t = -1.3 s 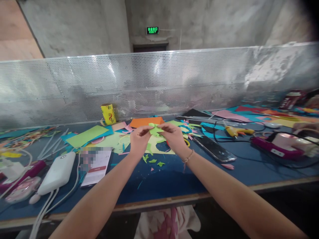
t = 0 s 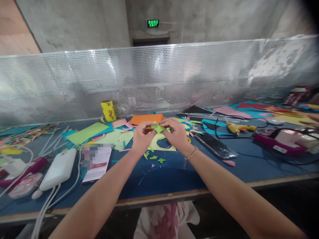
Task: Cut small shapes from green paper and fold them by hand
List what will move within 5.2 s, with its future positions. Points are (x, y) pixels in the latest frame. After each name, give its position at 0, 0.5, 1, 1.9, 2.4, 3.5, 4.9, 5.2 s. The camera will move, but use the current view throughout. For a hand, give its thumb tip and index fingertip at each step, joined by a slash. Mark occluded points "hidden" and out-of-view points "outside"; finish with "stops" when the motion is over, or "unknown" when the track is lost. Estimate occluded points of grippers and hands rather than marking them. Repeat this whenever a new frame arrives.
right hand: (162, 128)/(160, 128) (160, 128)/(161, 126) (161, 127)/(160, 125) (160, 129)/(158, 128) (157, 134)/(157, 131) (159, 129)/(158, 128) stops

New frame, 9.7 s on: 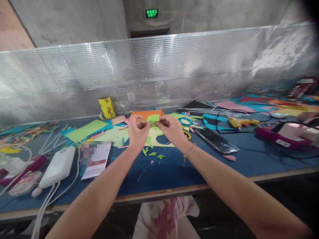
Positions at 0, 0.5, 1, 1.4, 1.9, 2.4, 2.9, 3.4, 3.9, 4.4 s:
left hand: (150, 123)/(143, 119) (152, 123)/(154, 121) (151, 123)/(153, 120) (152, 123)/(154, 121) (152, 123)/(155, 123) (153, 124)/(155, 123) (152, 124)/(154, 123) (153, 124)/(151, 123) (153, 123)/(145, 119) (151, 122)/(146, 118)

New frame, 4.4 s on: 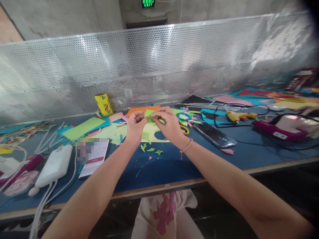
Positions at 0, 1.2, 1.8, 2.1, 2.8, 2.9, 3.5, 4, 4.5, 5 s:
left hand: (148, 118)/(143, 114) (151, 118)/(148, 113) (147, 115)/(145, 114) (150, 119)/(147, 114) (151, 122)/(153, 119) (151, 121)/(153, 118) stops

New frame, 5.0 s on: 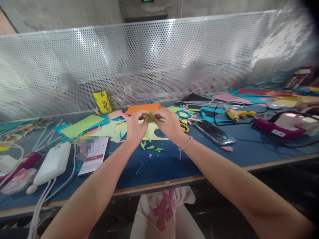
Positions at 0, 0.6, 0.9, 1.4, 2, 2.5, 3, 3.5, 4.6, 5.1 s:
left hand: (148, 117)/(150, 115) (149, 117)/(152, 115) (149, 118)/(152, 117) (149, 117)/(151, 118) (152, 120)/(152, 121) (153, 120)/(154, 120) (150, 117)/(150, 117) (150, 116)/(147, 113) (154, 121)/(152, 118) (151, 120)/(150, 117)

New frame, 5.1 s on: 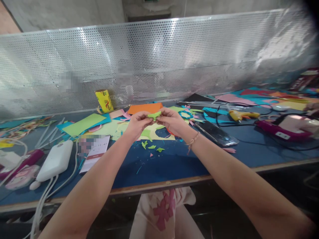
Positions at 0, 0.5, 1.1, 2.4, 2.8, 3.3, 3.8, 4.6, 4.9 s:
left hand: (153, 120)/(152, 117) (152, 119)/(151, 116) (150, 120)/(150, 117) (155, 120)/(153, 118) (155, 120)/(152, 118) (151, 119)/(149, 116) (154, 119)/(150, 118) (153, 117)/(149, 117) (152, 119)/(145, 116)

